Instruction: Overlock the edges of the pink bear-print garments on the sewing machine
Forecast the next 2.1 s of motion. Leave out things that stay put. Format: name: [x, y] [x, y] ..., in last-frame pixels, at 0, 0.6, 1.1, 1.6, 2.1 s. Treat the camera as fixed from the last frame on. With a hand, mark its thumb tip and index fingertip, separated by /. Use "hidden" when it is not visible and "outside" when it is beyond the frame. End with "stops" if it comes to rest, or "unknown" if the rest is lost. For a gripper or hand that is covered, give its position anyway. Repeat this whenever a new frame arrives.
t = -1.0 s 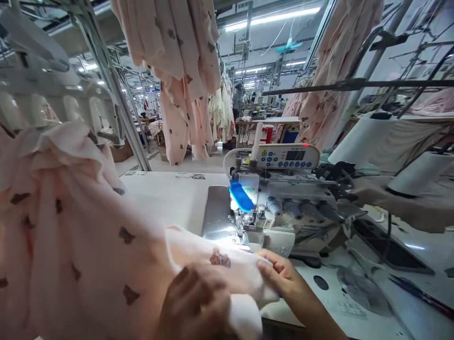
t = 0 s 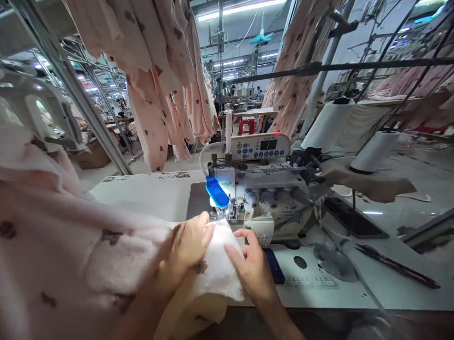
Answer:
pink bear-print garment: [99, 260] [118, 255] [127, 251] [118, 263] [116, 266]
left hand: [207, 224]/[204, 231] [203, 231]/[204, 237] [214, 236]/[211, 234] [219, 297]/[228, 289] [226, 322]/[234, 320]
right hand: [227, 242]/[234, 239] [227, 259]/[215, 256] [229, 260]/[232, 238] [221, 298]/[224, 315] [237, 325]/outside

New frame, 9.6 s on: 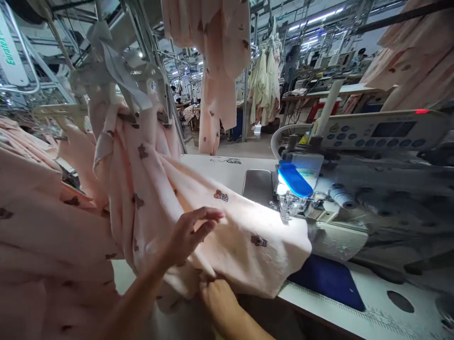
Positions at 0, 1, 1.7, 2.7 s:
pink bear-print garment: [165, 208] [165, 202] [176, 205] [170, 216]
left hand: [216, 221]/[223, 216] [278, 212]/[268, 219] [295, 254]/[290, 229] [279, 300]/[296, 297]

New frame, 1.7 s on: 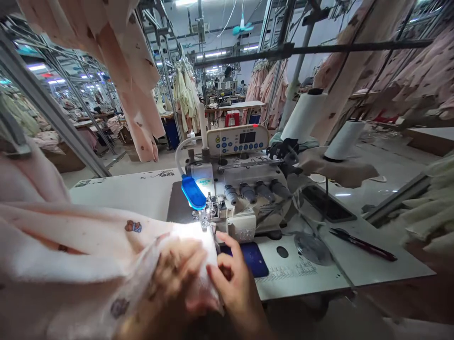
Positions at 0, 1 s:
pink bear-print garment: [89, 260] [77, 284]
left hand: [208, 270]/[203, 243] [199, 337]/[211, 322]

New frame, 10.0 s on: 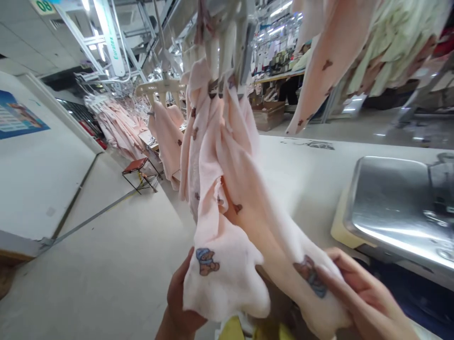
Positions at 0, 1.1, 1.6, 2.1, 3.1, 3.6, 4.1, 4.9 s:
pink bear-print garment: [231, 208] [234, 199] [239, 194] [258, 192] [282, 186] [272, 178] [272, 178] [282, 188]
left hand: [201, 251]/[220, 246] [213, 242]/[221, 219] [230, 268]/[246, 242] outside outside [447, 236]/[419, 243] outside/[436, 223] [451, 330]/outside

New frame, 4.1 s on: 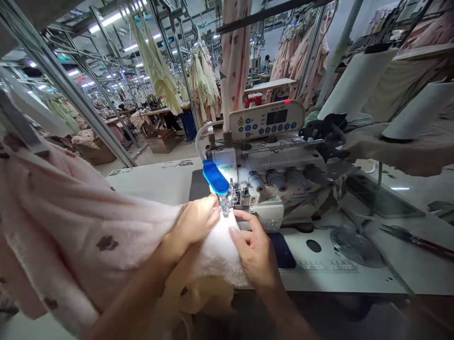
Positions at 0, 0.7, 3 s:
pink bear-print garment: [103, 241] [105, 253] [108, 244]
left hand: [214, 206]/[213, 212] [220, 287]/[230, 281] [215, 255]/[230, 239]
right hand: [232, 226]/[232, 214] [231, 286]/[237, 299] unknown

